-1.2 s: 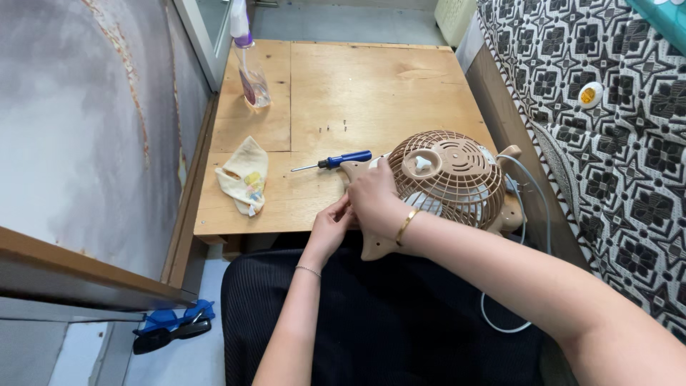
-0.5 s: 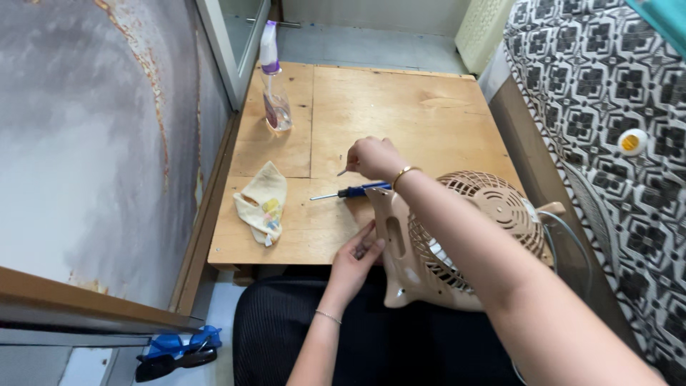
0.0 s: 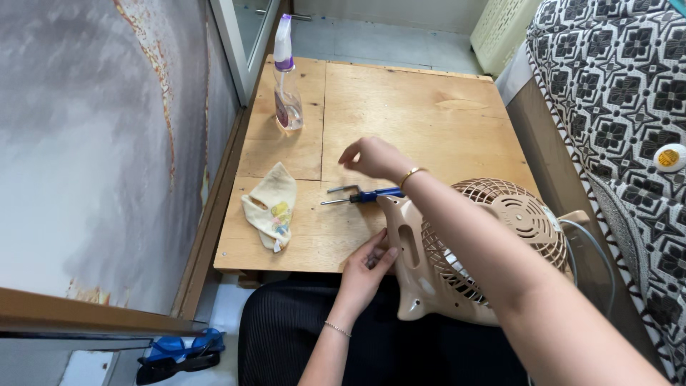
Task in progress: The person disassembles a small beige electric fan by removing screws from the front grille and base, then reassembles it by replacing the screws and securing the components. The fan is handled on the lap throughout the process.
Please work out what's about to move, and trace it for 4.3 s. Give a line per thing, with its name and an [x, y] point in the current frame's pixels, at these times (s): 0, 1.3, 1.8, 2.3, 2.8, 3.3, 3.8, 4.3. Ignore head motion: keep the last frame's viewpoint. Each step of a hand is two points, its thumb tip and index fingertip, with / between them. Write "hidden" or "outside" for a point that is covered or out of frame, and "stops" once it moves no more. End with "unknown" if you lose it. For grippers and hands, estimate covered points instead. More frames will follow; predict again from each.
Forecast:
small beige electric fan: [482, 253] [488, 277] [469, 258] [465, 265] [481, 246] [486, 251] [473, 255] [484, 249]
left hand: [396, 253]/[388, 229] [403, 245]/[383, 228] [405, 203]/[404, 211] [398, 211]/[396, 209] [401, 206]/[402, 205] stops
right hand: [347, 166]/[342, 163] [570, 234]/[570, 260] [567, 229]/[571, 239] [400, 144]/[399, 141] [379, 156]/[389, 144] [377, 152]/[385, 145] [412, 138]/[403, 137] [395, 153]/[391, 152]

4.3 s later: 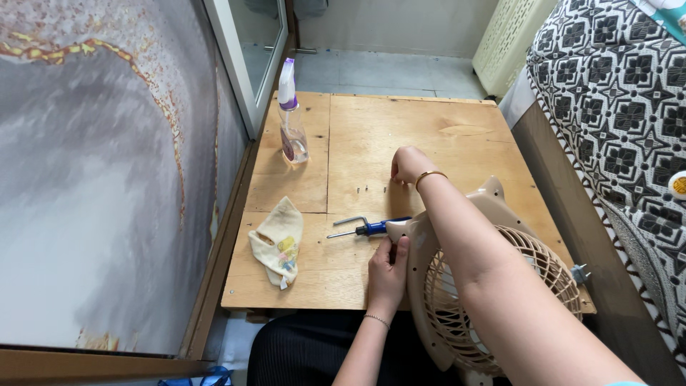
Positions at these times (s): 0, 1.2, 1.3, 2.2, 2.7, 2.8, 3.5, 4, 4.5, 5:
small beige electric fan: [491, 281] [477, 290] [476, 292] [476, 289] [482, 293] [480, 299] [466, 314] [480, 305] [477, 308] [483, 335]
blue-handled screwdriver: [371, 229] [371, 229] [371, 229] [371, 229] [371, 229] [371, 229] [371, 229] [370, 233] [395, 181] [637, 295]
left hand: [406, 238]/[406, 235] [404, 243]/[401, 243] [404, 244]/[401, 244] [404, 243]/[403, 247] [404, 242]/[404, 245] [404, 243]/[408, 244] [391, 250]/[400, 248] [395, 251]/[395, 246] [395, 250]/[404, 249] [404, 270]/[406, 241]
right hand: [399, 179]/[395, 178] [537, 220]/[529, 211] [536, 227]/[530, 219] [534, 235]/[532, 221] [553, 239]/[543, 236] [554, 247]/[546, 243] [510, 232]/[506, 223] [382, 222]/[380, 221] [402, 194]/[407, 182] [633, 316]/[640, 290]

